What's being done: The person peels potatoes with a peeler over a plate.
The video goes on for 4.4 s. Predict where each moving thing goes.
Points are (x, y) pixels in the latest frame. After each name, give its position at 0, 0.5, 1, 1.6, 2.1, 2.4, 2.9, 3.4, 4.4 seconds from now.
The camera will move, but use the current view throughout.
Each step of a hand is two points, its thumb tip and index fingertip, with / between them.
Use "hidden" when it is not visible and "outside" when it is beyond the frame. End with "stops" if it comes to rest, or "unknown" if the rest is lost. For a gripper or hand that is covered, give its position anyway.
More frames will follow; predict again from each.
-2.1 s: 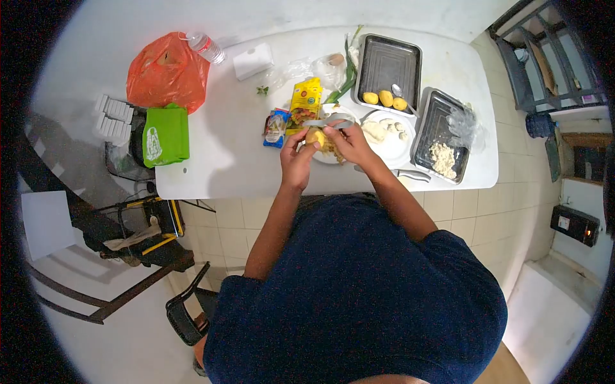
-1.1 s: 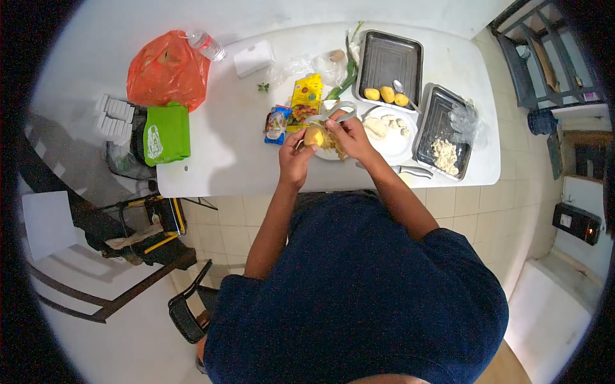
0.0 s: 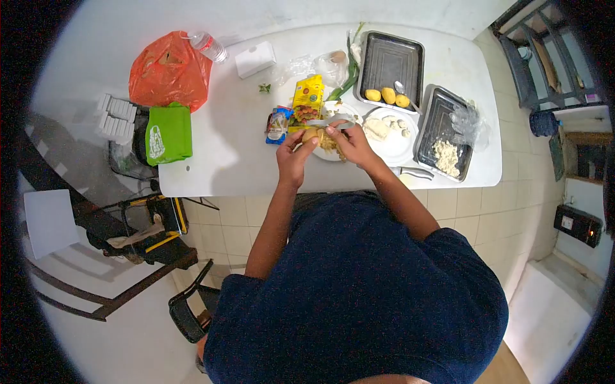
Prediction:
partly peeled yellow potato: (311, 136) (304, 137) (308, 137) (309, 137) (316, 138) (314, 135) (308, 137) (310, 139) (323, 141)
left hand: (314, 141)/(308, 133) (310, 137)/(300, 135) (314, 137)/(301, 134) (315, 138)/(303, 134) (319, 145)/(308, 135) (315, 142)/(306, 129) (300, 141)/(306, 130) (302, 142)/(308, 133) (318, 148)/(316, 132)

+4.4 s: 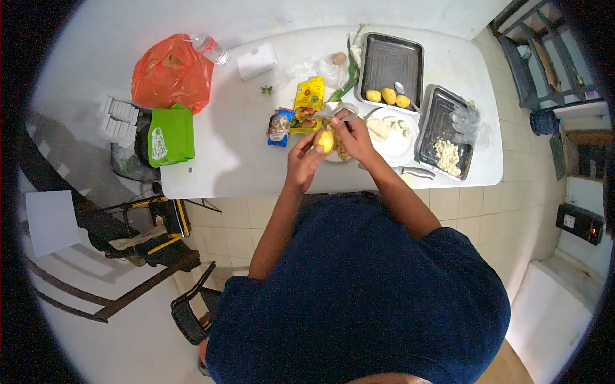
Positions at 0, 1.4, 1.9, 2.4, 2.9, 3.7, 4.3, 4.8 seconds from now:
partly peeled yellow potato: (325, 141) (312, 137) (311, 138) (310, 135) (314, 137) stops
grey vegetable peeler: (336, 113) (328, 126) (329, 124) (334, 120) (336, 119) (343, 116) (335, 119) (336, 122)
left hand: (320, 148)/(318, 132) (316, 141)/(308, 132) (315, 140)/(306, 133) (316, 143)/(307, 132) (318, 145)/(308, 132) (305, 140)/(312, 126) stops
right hand: (333, 121)/(335, 124) (325, 133)/(327, 131) (327, 131)/(328, 132) (331, 128)/(333, 132) (333, 126)/(334, 132) (338, 124)/(340, 130) (329, 126)/(331, 129) (331, 130)/(333, 134)

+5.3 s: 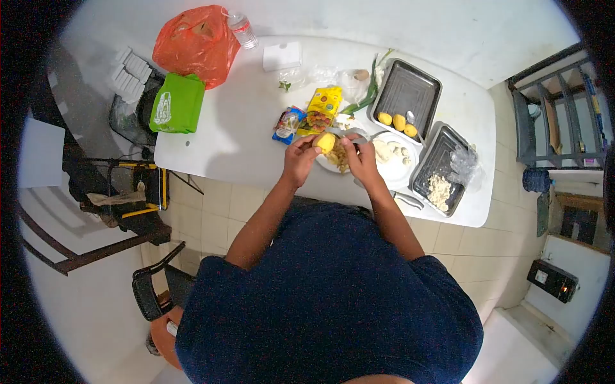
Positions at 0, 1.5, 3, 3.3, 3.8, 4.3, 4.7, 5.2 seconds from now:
grey vegetable peeler: (349, 134) (352, 131) (345, 133) (344, 134) (343, 131) (346, 131) (348, 131) (358, 125)
left hand: (318, 149)/(319, 136) (319, 139)/(325, 131) (329, 142)/(318, 133) (330, 142)/(319, 133) (329, 148)/(319, 136) (325, 148)/(315, 138) (320, 145)/(316, 133) (307, 138)/(321, 135)

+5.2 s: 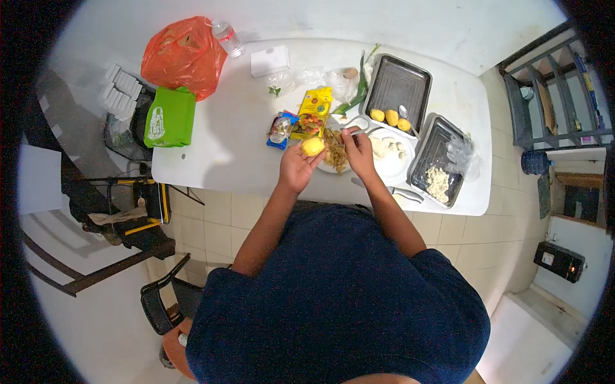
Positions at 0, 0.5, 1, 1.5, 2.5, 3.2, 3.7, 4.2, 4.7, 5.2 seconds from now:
grey vegetable peeler: (350, 125) (342, 129) (340, 133) (349, 125) (344, 128) (337, 136) (332, 139) (345, 131) (335, 139) (342, 142)
left hand: (300, 142)/(314, 137) (313, 146)/(316, 140) (317, 150)/(312, 140) (318, 151)/(316, 138) (312, 144)/(310, 135) (317, 142)/(316, 135) (320, 143)/(316, 137) (322, 146)/(314, 139) (323, 147)/(318, 141) (325, 150)/(312, 141)
right hand: (344, 133)/(343, 137) (337, 137)/(338, 141) (334, 140)/(336, 143) (343, 131)/(343, 137) (339, 137)/(338, 143) (334, 143)/(334, 143) (329, 148)/(331, 141) (340, 136)/(340, 137) (332, 145)/(333, 140) (338, 148)/(337, 147)

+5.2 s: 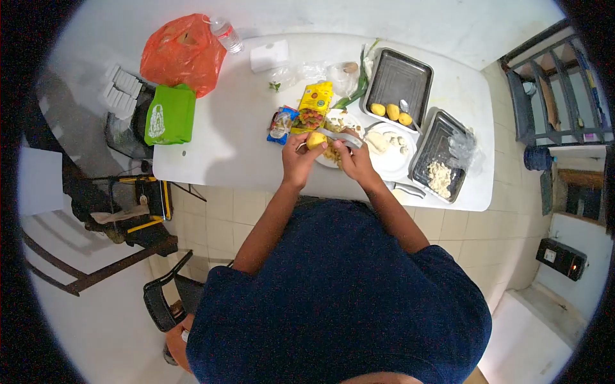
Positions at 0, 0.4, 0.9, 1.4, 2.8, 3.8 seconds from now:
left hand: (324, 145)/(312, 136) (326, 150)/(313, 137) (308, 138)/(314, 135) (317, 141)/(319, 138) (307, 128)/(314, 127) (314, 128)/(323, 127)

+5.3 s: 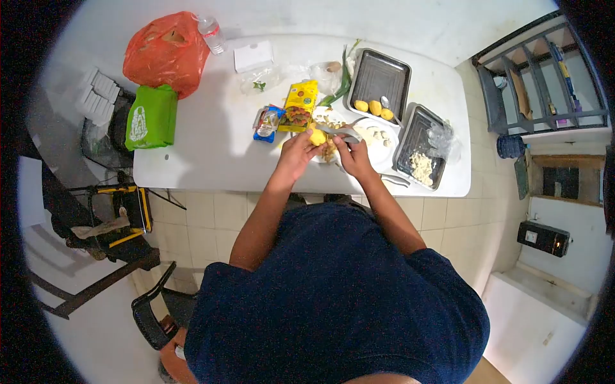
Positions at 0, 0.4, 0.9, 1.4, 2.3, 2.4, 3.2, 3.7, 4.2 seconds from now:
left hand: (309, 131)/(316, 130) (309, 130)/(317, 131) (311, 127)/(319, 128) (306, 127)/(315, 128) (318, 130)/(319, 127) (321, 133)/(321, 130) (308, 136)/(313, 131) stops
right hand: (336, 139)/(334, 140) (335, 136)/(334, 137) (334, 129)/(334, 132) (331, 128)/(332, 130) (334, 129)/(333, 130) (333, 129)/(332, 129) (332, 130)/(333, 134) (345, 127)/(343, 137) (336, 138)/(338, 135)

